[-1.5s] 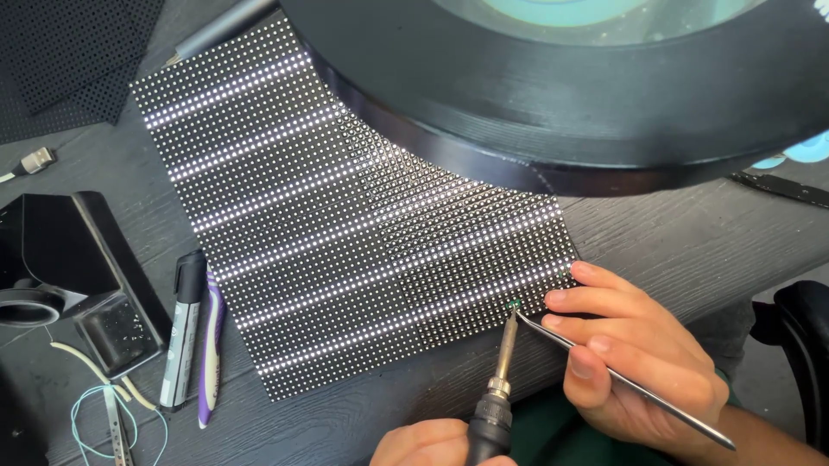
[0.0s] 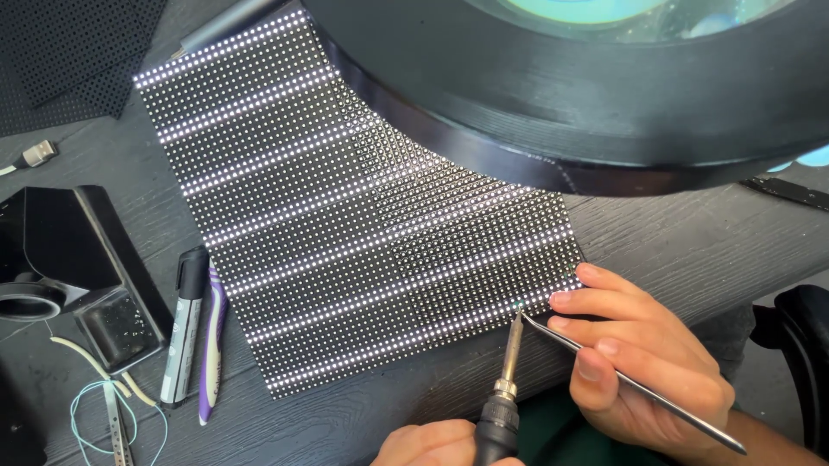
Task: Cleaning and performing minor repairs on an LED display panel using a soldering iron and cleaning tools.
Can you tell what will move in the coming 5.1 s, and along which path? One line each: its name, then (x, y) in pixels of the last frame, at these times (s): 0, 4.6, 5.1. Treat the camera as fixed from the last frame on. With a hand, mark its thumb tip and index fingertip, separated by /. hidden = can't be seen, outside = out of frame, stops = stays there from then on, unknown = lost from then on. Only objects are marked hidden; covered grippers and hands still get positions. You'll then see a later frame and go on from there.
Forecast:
silver curved tweezers: (631, 383) (589, 371) (589, 370)
right hand: (595, 356)/(608, 346) (576, 399)/(575, 363) (578, 398)/(577, 363)

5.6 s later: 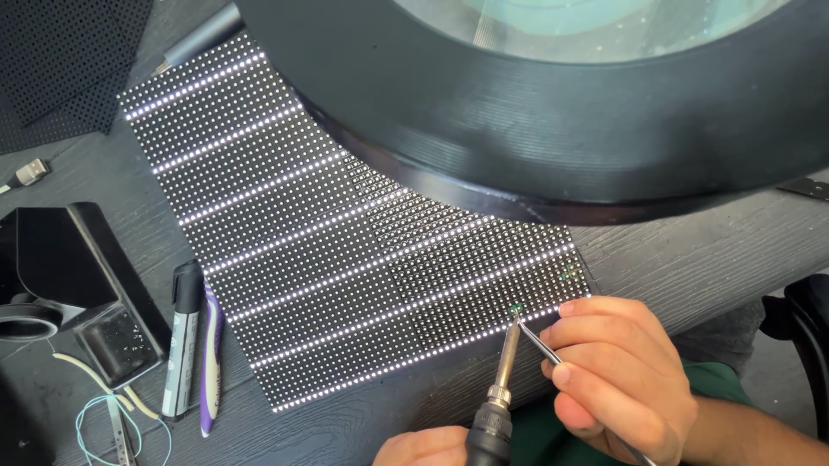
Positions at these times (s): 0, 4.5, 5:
black-handled soldering iron: (491, 430) hidden outside
silver curved tweezers: (580, 386) (721, 375) (664, 261)
right hand: (569, 416)/(569, 377) (700, 405)/(700, 356) (697, 327)/(660, 301)

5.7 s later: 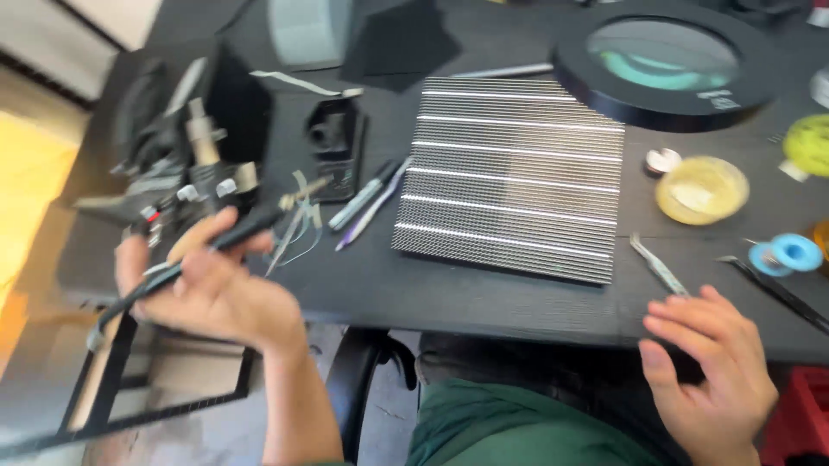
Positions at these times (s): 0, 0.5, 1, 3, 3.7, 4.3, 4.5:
black-handled soldering iron: (241, 233) (273, 161) (304, 159) stops
purple and white toothbrush: (374, 205) (374, 205) (374, 205) (388, 190) (431, 187) (557, 220) (544, 204)
clear spray bottle: (820, 84) (820, 84) (820, 84) (820, 84) outside (693, 334) (725, 329)
left hand: (191, 254)/(147, 243) (271, 183)/(257, 160) (423, 252)/(399, 214) (371, 225)/(370, 204) (398, 217)/(409, 195) (524, 245)/(526, 222) (509, 235)/(510, 212)
right hand: (650, 337)/(652, 324) (607, 398)/(612, 372) (739, 352)/(739, 340) outside outside (636, 368)/(718, 314) (667, 346)/(759, 327)

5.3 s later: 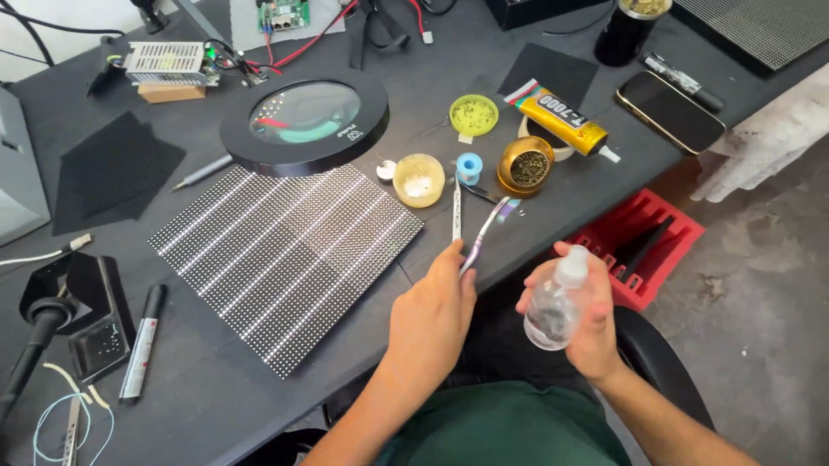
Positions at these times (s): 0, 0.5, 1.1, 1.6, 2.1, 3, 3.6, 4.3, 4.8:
purple and white toothbrush: (483, 236) (355, 249) (320, 223) (330, 229) (338, 223) (347, 227) (332, 217) (338, 217) (218, 241)
clear spray bottle: (554, 306) (514, 320) (436, 280) (430, 265) (447, 248) (448, 245) (449, 245) (449, 245) (504, 227)
left hand: (471, 278)/(459, 246) (321, 280)/(325, 264) (292, 198)/(275, 220) (302, 201)/(285, 223) (312, 191)/(304, 210) (334, 194)/(317, 210) (305, 186)/(289, 198) (307, 180)/(295, 195) (184, 222)/(156, 290)
right hand: (602, 310)/(561, 249) (530, 306)/(519, 239) (422, 298)/(380, 255) (413, 288)/(377, 248) (427, 268)/(387, 222) (425, 261)/(387, 216) (425, 261)/(387, 218) (427, 260)/(390, 219) (475, 233)/(450, 161)

